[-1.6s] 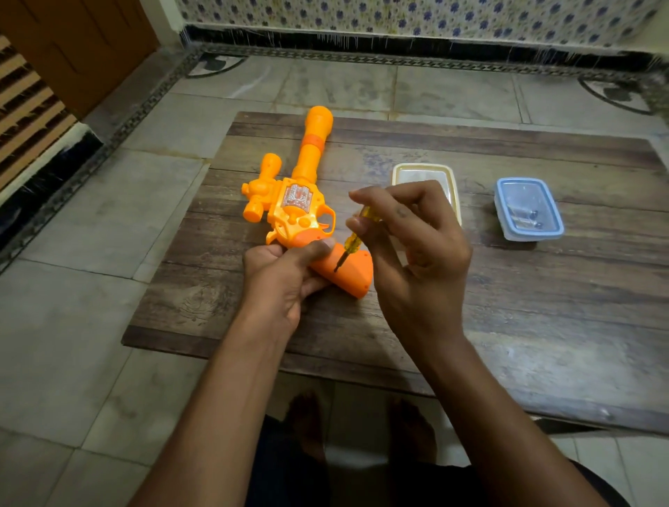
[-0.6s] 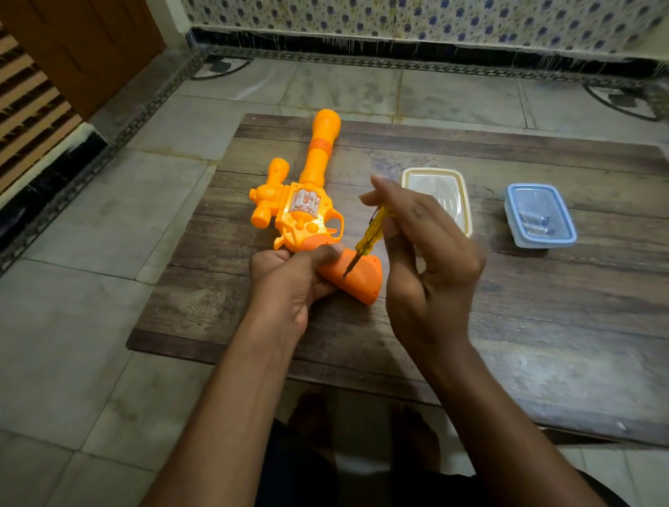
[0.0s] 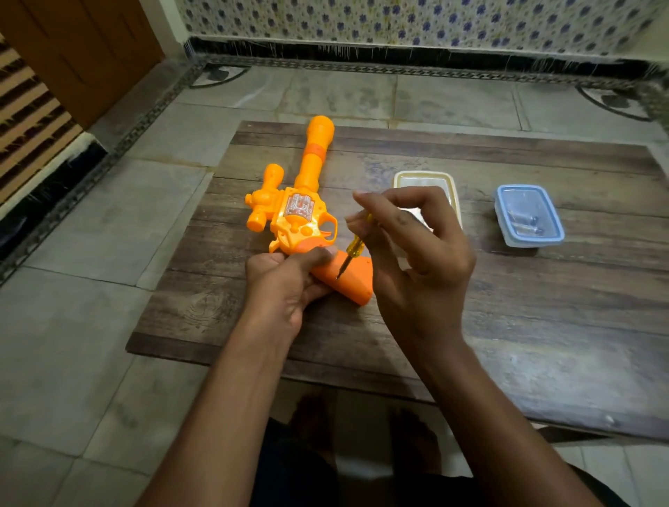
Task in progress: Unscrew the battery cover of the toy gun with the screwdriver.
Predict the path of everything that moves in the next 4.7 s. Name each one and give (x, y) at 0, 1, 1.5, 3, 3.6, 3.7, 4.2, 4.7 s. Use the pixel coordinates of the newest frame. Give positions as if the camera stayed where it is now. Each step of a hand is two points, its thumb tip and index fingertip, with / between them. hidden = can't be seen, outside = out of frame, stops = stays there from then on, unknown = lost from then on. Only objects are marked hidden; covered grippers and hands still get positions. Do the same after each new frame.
right hand: (372, 216)/(374, 188) (354, 218)/(354, 188) (351, 218)/(356, 202) (376, 215)/(365, 197) (349, 223)/(358, 208) (356, 220)/(361, 201) (367, 220)/(363, 191) (347, 232)/(351, 197)

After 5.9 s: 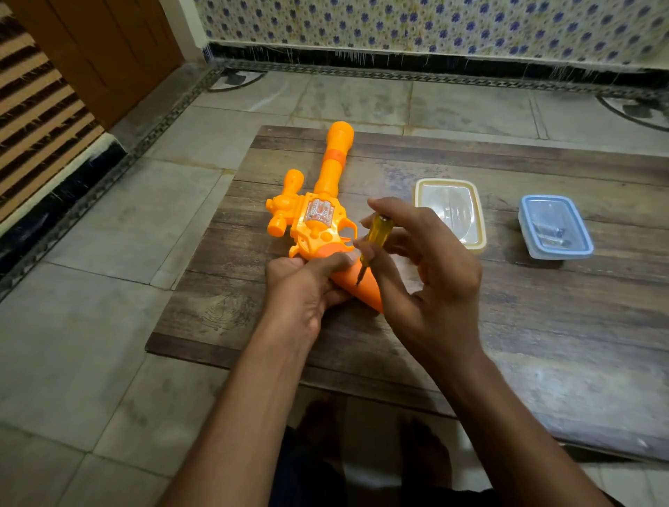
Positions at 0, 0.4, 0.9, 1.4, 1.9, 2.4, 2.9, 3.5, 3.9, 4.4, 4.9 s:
yellow screwdriver: (374, 243) (379, 243) (381, 240) (394, 235) (425, 236) (480, 267) (467, 265) (452, 265) (451, 266) (451, 265) (443, 266)
small screw: hidden hidden hidden (355, 284) (383, 276) (438, 312) (440, 320) (430, 314) (425, 319) (427, 314) hidden
right hand: (371, 244)/(376, 206) (372, 245)/(375, 202) (371, 240)/(380, 199) (387, 230)/(404, 183) (428, 222)/(451, 175) (482, 253)/(491, 224) (459, 251)/(482, 218) (448, 247)/(466, 224) (443, 248)/(467, 225) (425, 265)/(457, 228) (430, 279)/(445, 269)

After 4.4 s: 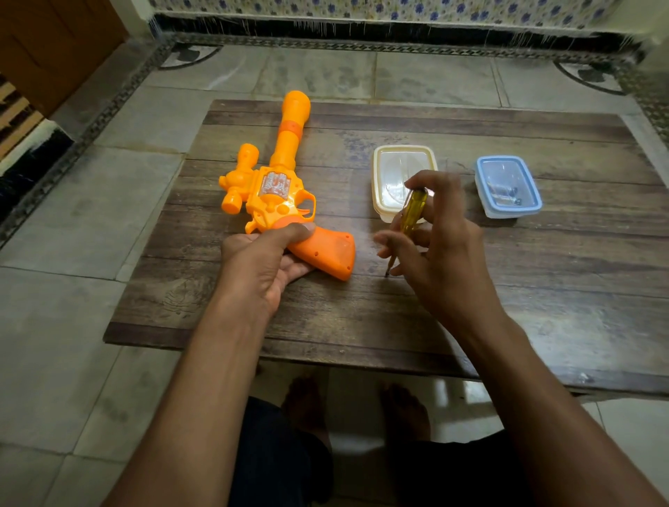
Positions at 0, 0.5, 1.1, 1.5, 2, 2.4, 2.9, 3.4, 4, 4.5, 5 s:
orange toy gun: (275, 188) (275, 188) (275, 189) (275, 189) (275, 189) (275, 189) (275, 189) (266, 185) (231, 190) (237, 190) (237, 192)
yellow screwdriver: (406, 227) (401, 230) (414, 221) (415, 217) (422, 215) (416, 217) (420, 210) (373, 203) (320, 206) stops
left hand: (312, 230)/(297, 222) (311, 230)/(296, 222) (311, 230)/(296, 220) (311, 229)/(293, 219) (311, 230)/(294, 220) (310, 229)/(292, 221) (312, 230)/(293, 221) (300, 227)/(286, 220) (270, 230)/(257, 225) stops
right hand: (382, 229)/(409, 189) (389, 244)/(402, 232) (401, 234)/(410, 223) (401, 229)/(411, 215) (406, 223)/(416, 210) (403, 230)/(412, 212) (407, 223)/(417, 209) (376, 229)/(369, 220) (339, 215)/(336, 219) (333, 207)/(339, 209) (326, 207)/(338, 211)

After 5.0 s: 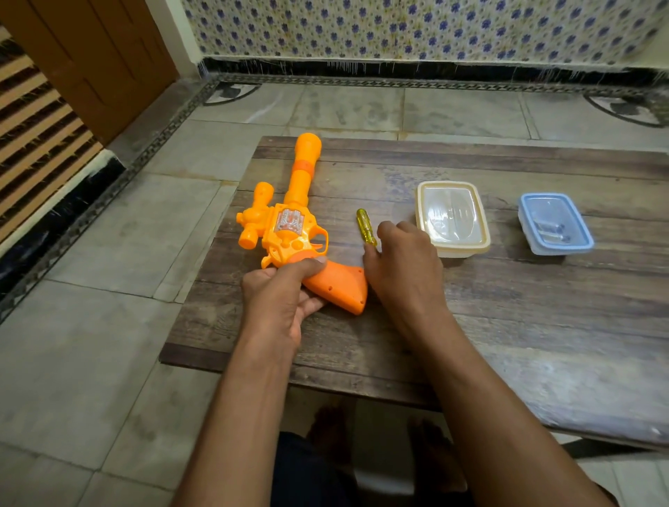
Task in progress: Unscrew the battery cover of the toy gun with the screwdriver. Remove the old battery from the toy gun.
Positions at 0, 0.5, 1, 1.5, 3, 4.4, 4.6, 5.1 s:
orange toy gun: (290, 224) (293, 226) (308, 224) (308, 223) (309, 225) (293, 224) (296, 223) (300, 224)
yellow screwdriver: (369, 236) (370, 239) (370, 239) (370, 239) (370, 239) (364, 246) (377, 227) (393, 223)
orange battery cover: (338, 282) (334, 277) (345, 275) (369, 276) (478, 309) (486, 308) stops
left hand: (322, 262)/(308, 256) (317, 251)/(315, 249) (337, 253)/(332, 255) (339, 253)/(330, 259) (337, 250)/(326, 251) (315, 251)/(305, 253) (319, 249)/(309, 251) (324, 250)/(314, 253)
right hand: (372, 240)/(382, 243) (349, 297)/(347, 264) (365, 307)/(354, 265) (362, 310)/(361, 283) (493, 320)/(488, 328) (391, 268)/(377, 247) (386, 264)/(388, 233) (374, 249)/(423, 171)

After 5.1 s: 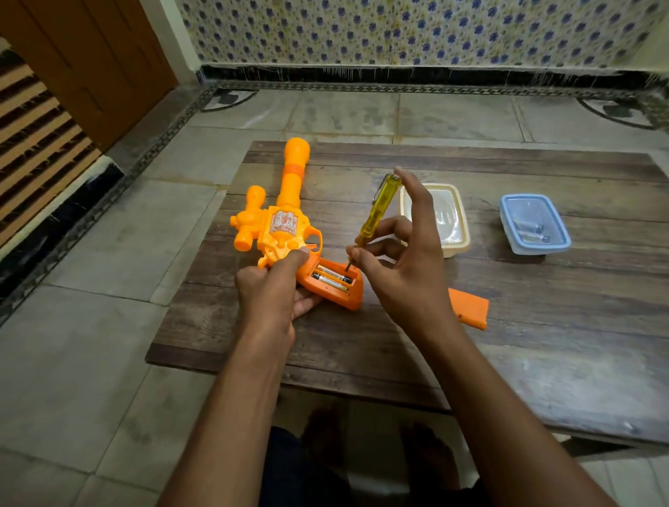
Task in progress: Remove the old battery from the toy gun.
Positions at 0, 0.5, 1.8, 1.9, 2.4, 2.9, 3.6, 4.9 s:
yellow screwdriver: (371, 224) (343, 220) (336, 227) (331, 224) (319, 223) (299, 209) (328, 187) (338, 218)
AA battery: (334, 274) (334, 274) (334, 274) (334, 274) (334, 274) (340, 273) (334, 268) (329, 239)
right hand: (353, 249)/(398, 173) (327, 243)/(364, 175) (326, 246)/(351, 180) (322, 241)/(343, 175) (323, 240)/(322, 167) (303, 230)/(280, 155) (331, 204)/(316, 126) (337, 231)/(339, 225)

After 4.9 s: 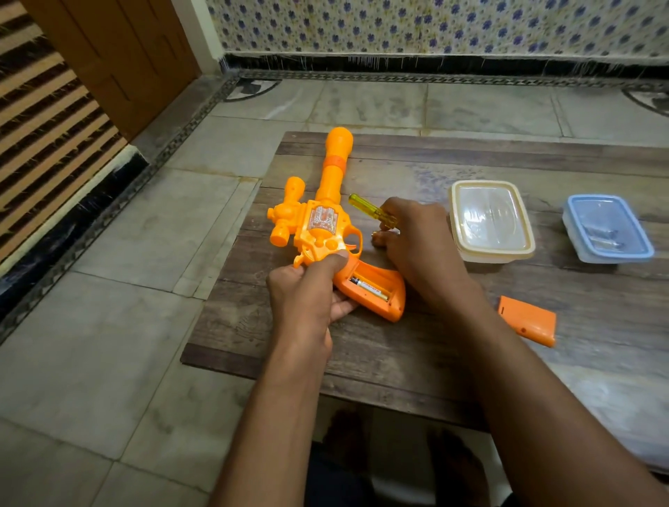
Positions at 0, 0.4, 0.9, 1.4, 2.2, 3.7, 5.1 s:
orange toy gun: (323, 223) (323, 222) (322, 221) (324, 220) (324, 220) (323, 223) (334, 204)
yellow screwdriver: (384, 216) (388, 207) (409, 225) (405, 241) (414, 247) (483, 214) (406, 235)
AA battery: (378, 239) (379, 236) (405, 213) stops
AA battery: (369, 289) (369, 289) (369, 289) (369, 289) (373, 286) (383, 283) (381, 238)
left hand: (347, 256)/(339, 255) (347, 256)/(341, 255) (347, 253)/(341, 252) (346, 253)/(338, 252) (347, 252)/(339, 252) (347, 255)/(334, 253) (357, 236)/(356, 250)
right hand: (381, 230)/(383, 223) (378, 210)/(383, 209) (392, 239)/(399, 232) (388, 257)/(407, 234) (390, 260)/(419, 237) (460, 208)/(461, 210) (395, 239)/(400, 234)

